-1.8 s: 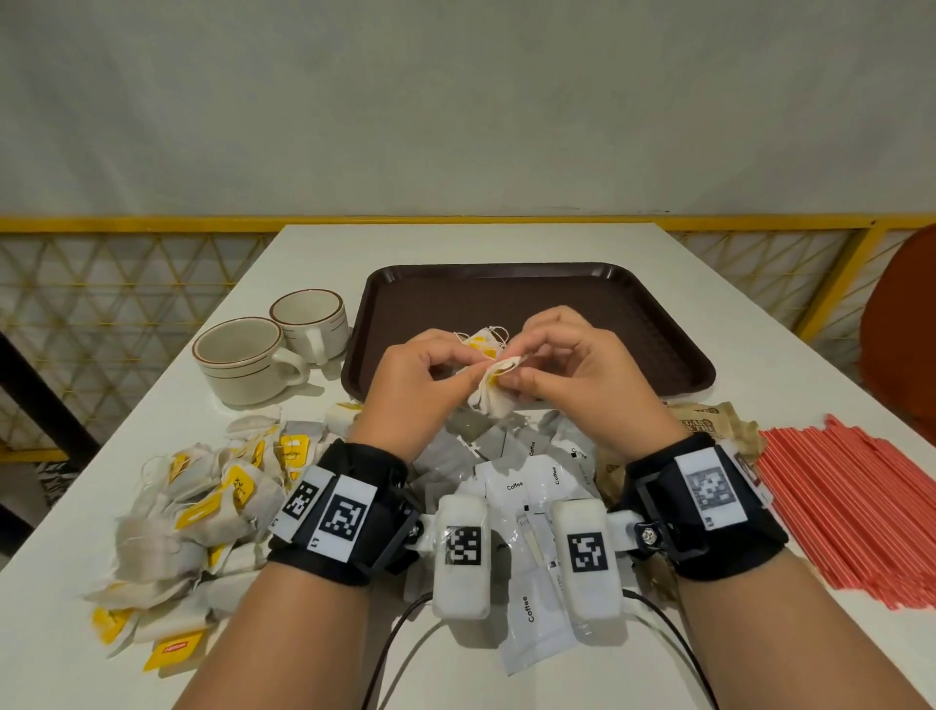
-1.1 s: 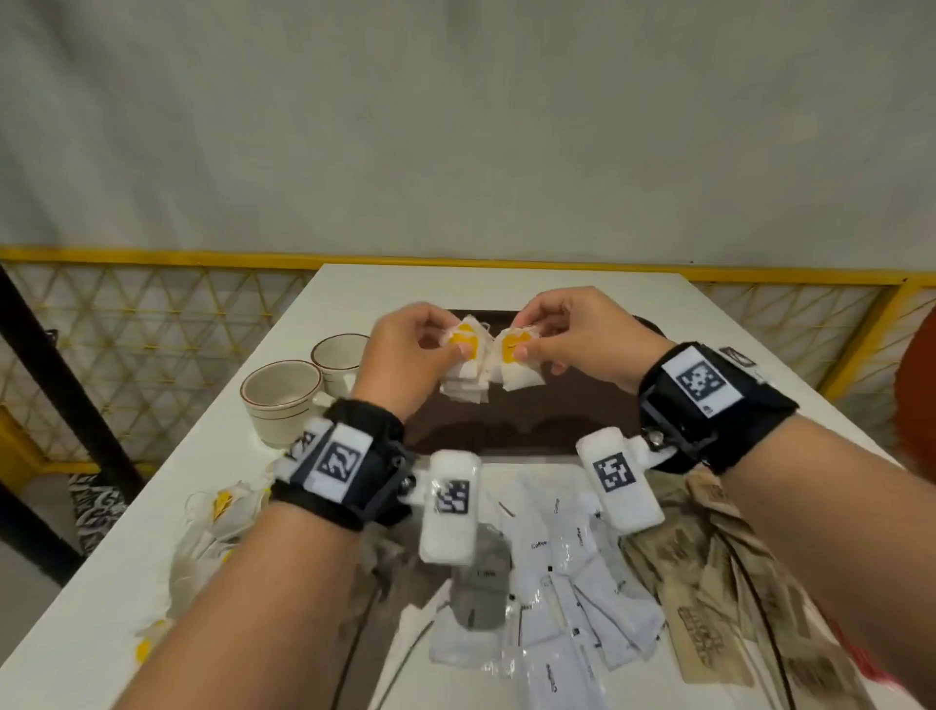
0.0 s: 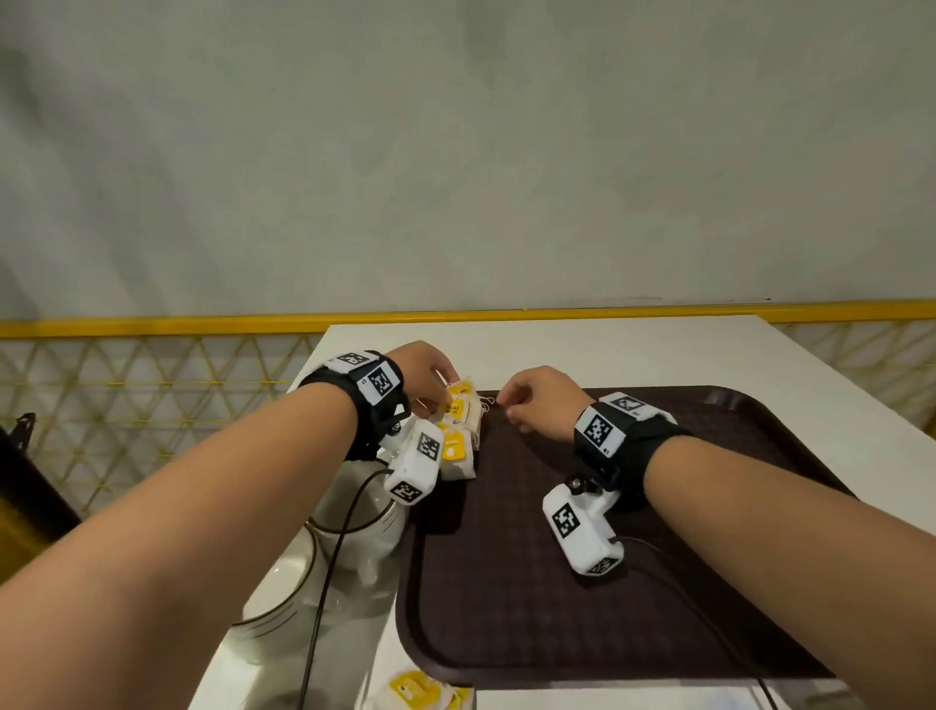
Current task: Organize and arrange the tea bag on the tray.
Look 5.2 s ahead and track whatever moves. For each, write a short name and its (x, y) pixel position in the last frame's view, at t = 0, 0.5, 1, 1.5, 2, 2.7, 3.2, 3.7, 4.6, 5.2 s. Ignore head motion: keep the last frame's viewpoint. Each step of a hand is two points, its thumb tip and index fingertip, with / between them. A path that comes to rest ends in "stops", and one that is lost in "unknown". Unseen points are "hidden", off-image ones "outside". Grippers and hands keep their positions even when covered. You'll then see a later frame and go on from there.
small stack of yellow-tagged tea bags: (462, 416) (464, 423) (470, 432) (470, 430) (468, 429) (468, 428) (462, 423) (463, 423) (463, 431) (467, 439)
single yellow-tagged tea bag: (456, 454) (456, 454) (456, 454) (456, 454) (456, 454) (456, 454) (467, 469) (478, 489) (476, 522) (476, 522)
left hand: (446, 402)/(454, 394) (449, 414)/(454, 386) (455, 413)/(451, 407) (455, 409)/(455, 406) (444, 394)/(443, 395) (447, 408)/(449, 407) (454, 445)/(462, 417) (455, 418)/(454, 411) (446, 468)/(448, 456) (444, 445)/(440, 434)
right hand: (511, 409)/(498, 406) (499, 391)/(479, 384) (504, 400)/(484, 396) (496, 421)/(481, 417) (474, 407)/(483, 414) (478, 398)/(484, 400) (454, 449)/(465, 448) (480, 473)/(482, 464) (472, 470)/(466, 473) (502, 469)/(497, 459)

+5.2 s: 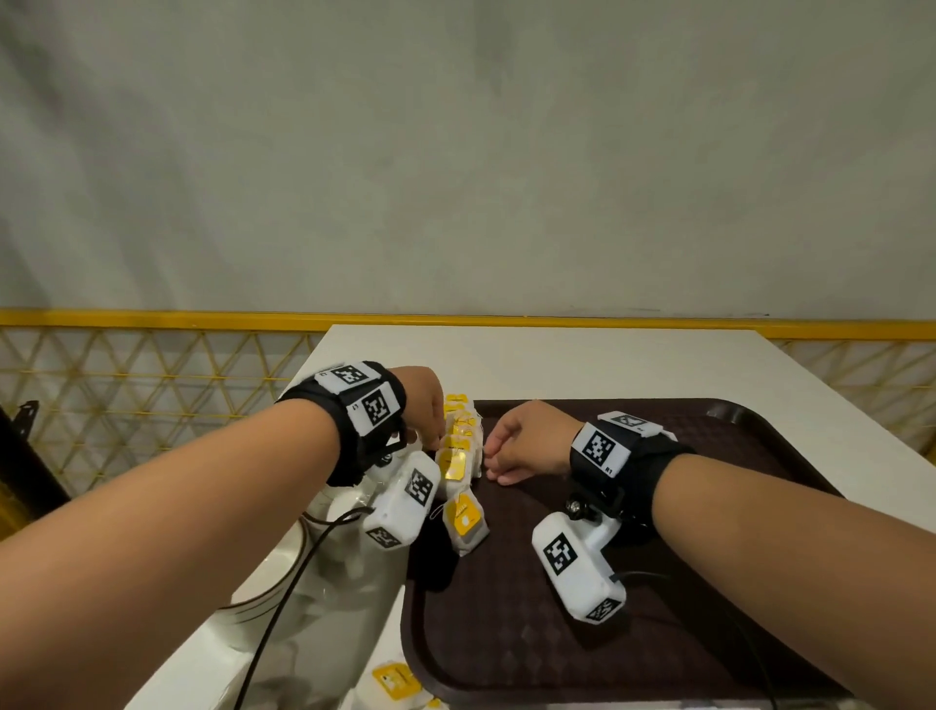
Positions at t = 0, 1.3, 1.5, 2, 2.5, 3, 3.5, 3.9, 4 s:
left hand: (437, 444)/(434, 433) (435, 426)/(433, 418) (431, 410)/(426, 409) (428, 403)/(422, 398) (429, 420)/(426, 417) (432, 418)/(422, 412) (435, 436)/(423, 433) (434, 437)/(423, 431) (436, 431)/(417, 426)
right hand: (493, 470)/(489, 460) (480, 432)/(459, 422) (484, 422)/(466, 414) (482, 422)/(466, 414) (476, 435)/(460, 423) (476, 432)/(460, 417) (449, 450)/(460, 457) (463, 458)/(462, 456) (468, 455)/(467, 451)

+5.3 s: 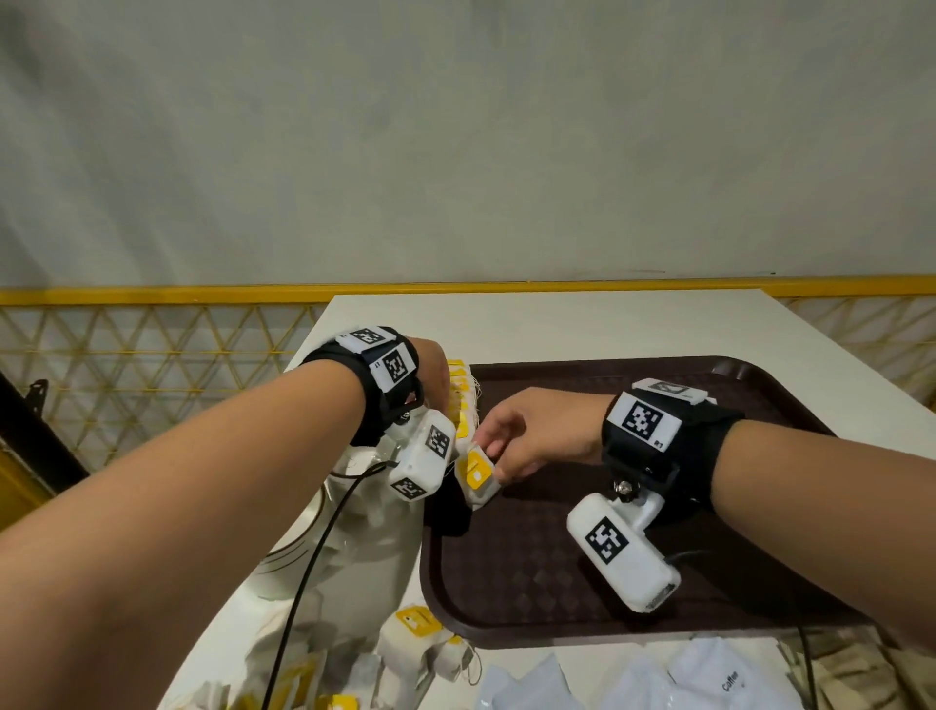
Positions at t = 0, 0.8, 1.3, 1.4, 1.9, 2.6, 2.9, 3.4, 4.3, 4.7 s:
single yellow-tagged tea bag: (477, 476) (461, 451) (462, 450) (461, 449) (457, 449) (457, 447) (458, 449) hidden hidden hidden
bunch of yellow-tagged tea bags: hidden hidden hidden hidden hidden hidden hidden outside (292, 656) (280, 649)
left hand: (445, 414)/(435, 407) (444, 426)/(436, 417) (448, 411)/(434, 404) (444, 407)/(432, 398) (455, 418)/(429, 413) (447, 411)/(432, 402) (434, 401)/(429, 398) (432, 307)/(453, 304) (282, 682)/(277, 662) (280, 652)/(268, 642)
right hand: (493, 473)/(473, 455) (473, 465)/(484, 443) (464, 461)/(477, 463) (462, 460)/(476, 462) (463, 462)/(476, 462) (459, 454)/(453, 439) (468, 425)/(458, 416) (412, 591)/(364, 533) (395, 638)/(380, 622) outside

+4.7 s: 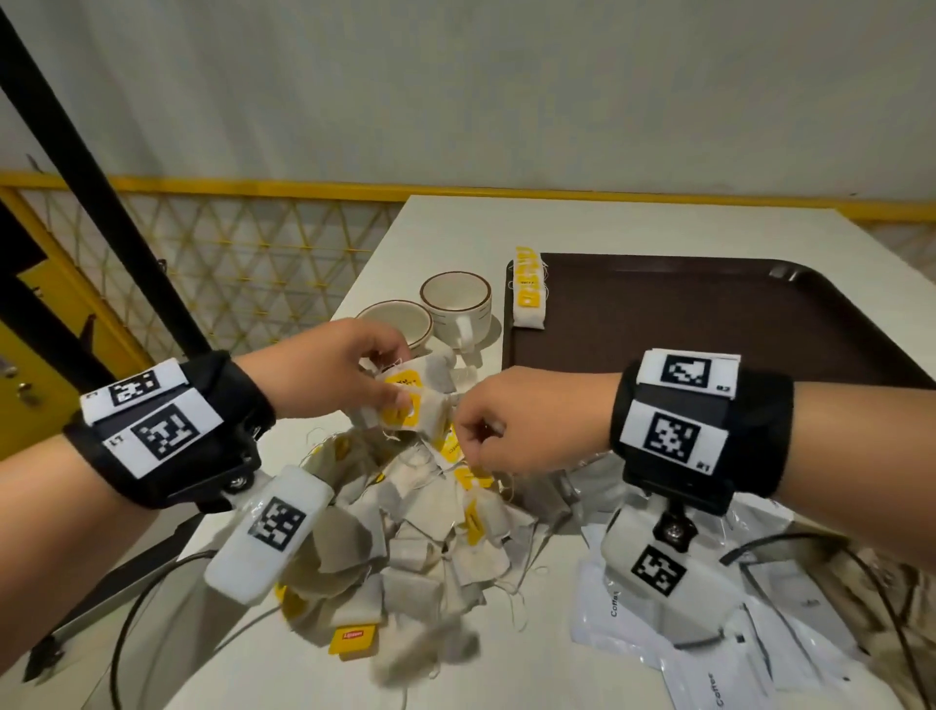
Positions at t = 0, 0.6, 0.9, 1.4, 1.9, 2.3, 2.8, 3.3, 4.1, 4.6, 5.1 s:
bunch of yellow-tagged tea bags: (412, 398) (408, 415) (407, 394) (425, 386) (412, 395) (459, 322) (657, 344) (661, 376) (645, 400) (658, 432) (645, 417)
handful of tea bags with strings: (409, 637) (421, 698) (405, 564) (422, 600) (410, 639) (609, 329) (754, 340) (758, 375) (763, 418) (734, 435) (723, 429)
left hand: (414, 398)/(409, 385) (409, 413)/(399, 405) (403, 394)/(393, 382) (418, 392)/(410, 382) (408, 404)/(402, 393) (457, 325)/(445, 310) (665, 343)/(664, 343) (670, 376)/(669, 374) (651, 401)/(647, 405) (672, 422)/(672, 427) (651, 394)/(647, 412)
right hand: (473, 445)/(481, 459) (454, 675)/(441, 671) (415, 568)/(363, 544) (438, 558)/(422, 547) (421, 619)/(393, 611) (609, 305)/(614, 317) (753, 319)/(776, 338) (775, 362)/(749, 331) (742, 418)/(716, 376) (703, 447)/(695, 415) (695, 437)/(697, 413)

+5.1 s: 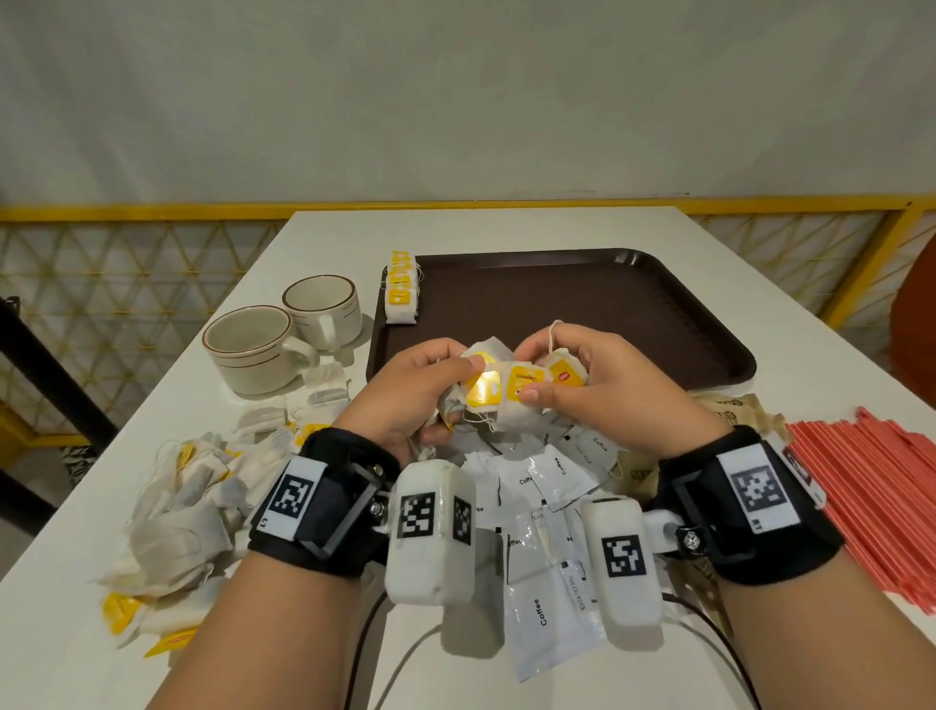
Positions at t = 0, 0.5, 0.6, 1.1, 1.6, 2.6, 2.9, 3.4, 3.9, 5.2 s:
bunch of yellow-tagged tea bags: (483, 384) (473, 373) (473, 365) (494, 367) (493, 396) (501, 418) (503, 436) (500, 437) (493, 419) (526, 384)
handful of tea bags with strings: (544, 384) (545, 385) (529, 392) (570, 349) (565, 374) (570, 374) (568, 388) (564, 388) hidden (588, 341)
left hand: (482, 361)/(476, 376) (457, 344)/(463, 359) (455, 345)/(458, 358) (484, 337)/(497, 360) (495, 378)/(495, 393) (503, 403)/(505, 370) (515, 420)/(511, 379) (510, 417)/(512, 369) (492, 378)/(475, 358) (530, 391)/(525, 377)
right hand: (516, 392)/(516, 371) (513, 385)/(521, 385) (526, 370)/(533, 368) (527, 354)/(531, 351) (531, 382)/(518, 360) (534, 390)/(516, 365) (530, 411)/(504, 368) (526, 418)/(513, 398) (513, 411)/(496, 386) (535, 359)/(551, 354)

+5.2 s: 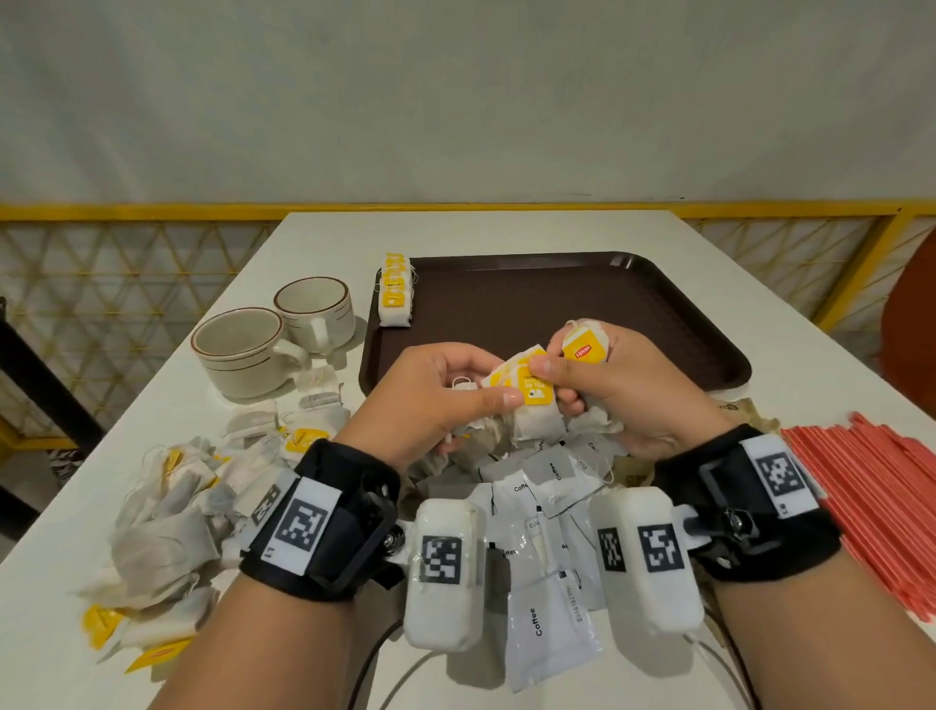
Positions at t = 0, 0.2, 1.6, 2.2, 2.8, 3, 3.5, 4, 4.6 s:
bunch of yellow-tagged tea bags: (521, 389) (506, 386) (500, 392) (498, 395) (489, 381) (489, 384) (497, 373) (503, 369) (487, 379)
handful of tea bags with strings: (584, 345) (578, 347) (578, 358) (561, 360) (565, 353) (572, 378) (561, 420) (557, 407) (554, 394)
left hand: (525, 397)/(520, 382) (501, 380)/(500, 376) (477, 365)/(484, 377) (473, 369)/(472, 365) (486, 356)/(480, 334) (477, 361)/(478, 363) (474, 344)/(479, 336) (504, 354)/(476, 327) (475, 358)/(451, 356)
right hand: (530, 364)/(547, 359) (524, 366)/(539, 363) (530, 377)/(527, 377) (512, 383)/(519, 380) (521, 352)/(532, 344) (548, 348)/(558, 351) (504, 373)/(502, 371) (509, 367)/(528, 348) (540, 365)/(533, 320)

